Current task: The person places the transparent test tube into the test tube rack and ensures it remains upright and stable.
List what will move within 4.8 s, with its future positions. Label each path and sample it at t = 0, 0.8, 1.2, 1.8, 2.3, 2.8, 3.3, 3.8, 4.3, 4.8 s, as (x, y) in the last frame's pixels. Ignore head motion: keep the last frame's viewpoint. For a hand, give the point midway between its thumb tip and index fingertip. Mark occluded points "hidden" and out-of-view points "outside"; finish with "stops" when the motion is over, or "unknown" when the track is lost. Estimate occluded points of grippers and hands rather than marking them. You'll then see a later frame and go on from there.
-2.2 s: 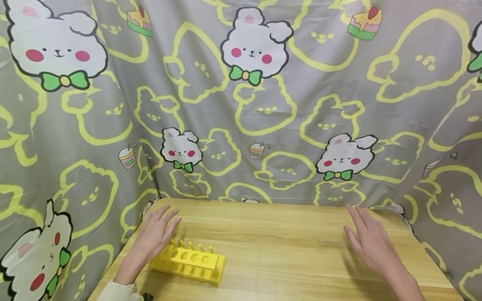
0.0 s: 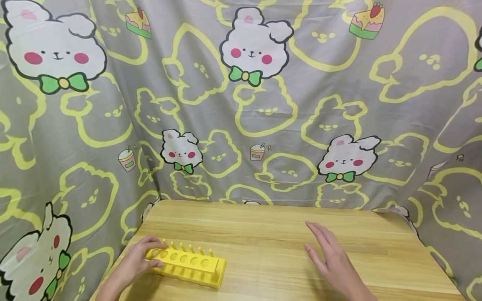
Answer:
right hand: (308, 236) (281, 237) (270, 239) (253, 242) (241, 244) (222, 252) (207, 260) (200, 264) stops

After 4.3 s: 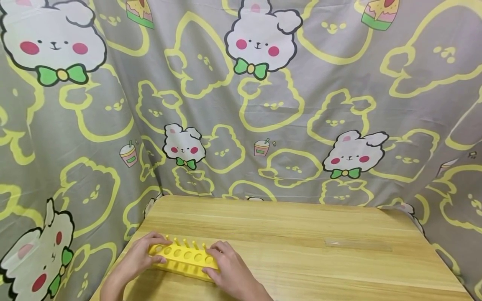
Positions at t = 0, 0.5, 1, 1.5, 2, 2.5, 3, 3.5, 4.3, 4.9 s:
yellow test tube rack: (188, 260) (189, 260) (189, 259) (192, 259) (198, 257) (204, 257) (211, 256) (222, 255) (243, 251) (257, 248)
left hand: (168, 256) (169, 256) (168, 255) (172, 255) (177, 254) (184, 254) (191, 253) (201, 252) (224, 248) (237, 243)
right hand: (203, 263) (203, 263) (203, 263) (207, 262) (215, 260) (221, 259) (230, 258) (241, 257) (263, 251) (276, 248)

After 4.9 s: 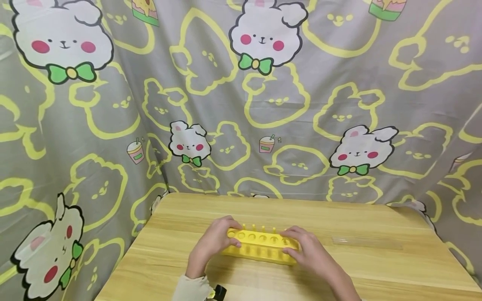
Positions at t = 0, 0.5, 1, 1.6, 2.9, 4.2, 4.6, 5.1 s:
yellow test tube rack: (262, 244) (272, 243) (278, 241) (278, 236) (279, 230) stops
left hand: (243, 240) (252, 239) (257, 237) (257, 231) (258, 225) stops
right hand: (281, 245) (291, 242) (298, 240) (300, 234) (305, 225) (353, 226) (361, 231) (360, 239)

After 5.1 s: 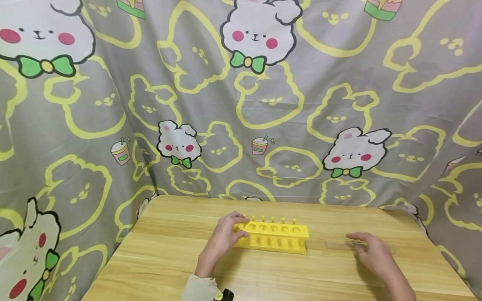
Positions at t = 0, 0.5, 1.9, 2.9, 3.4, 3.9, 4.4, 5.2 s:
transparent test tube: (359, 246) (360, 247) (360, 249) (360, 238) (359, 234) (357, 231) (351, 227) (342, 219)
right hand: (354, 243) (354, 247) (352, 251) (357, 237) (357, 232) (355, 226) (352, 219) (342, 214)

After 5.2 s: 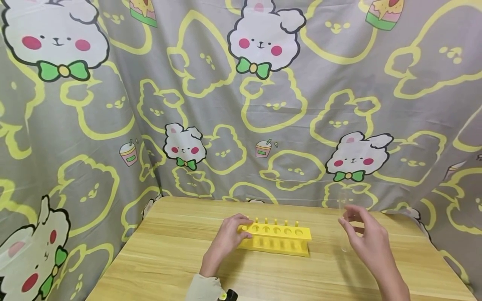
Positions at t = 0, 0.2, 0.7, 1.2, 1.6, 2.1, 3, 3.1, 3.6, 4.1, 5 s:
transparent test tube: (345, 220) (344, 219) (340, 217) (331, 211) (323, 210) (319, 208) (311, 208) (310, 207) (307, 207) (302, 206) (293, 206)
right hand: (345, 216) (344, 214) (341, 214) (332, 209) (325, 206) (320, 204) (311, 204) (310, 204) (306, 204) (302, 204) (292, 202)

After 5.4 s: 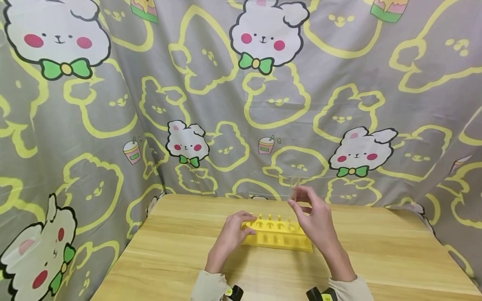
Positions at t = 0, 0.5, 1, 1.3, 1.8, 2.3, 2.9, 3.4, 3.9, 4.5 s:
transparent test tube: (293, 201) (288, 201) (286, 202) (285, 202) (283, 206) (282, 209) (283, 211) (283, 212) (283, 213) (283, 216)
right hand: (292, 198) (288, 198) (284, 199) (283, 200) (282, 203) (281, 205) (281, 206) stops

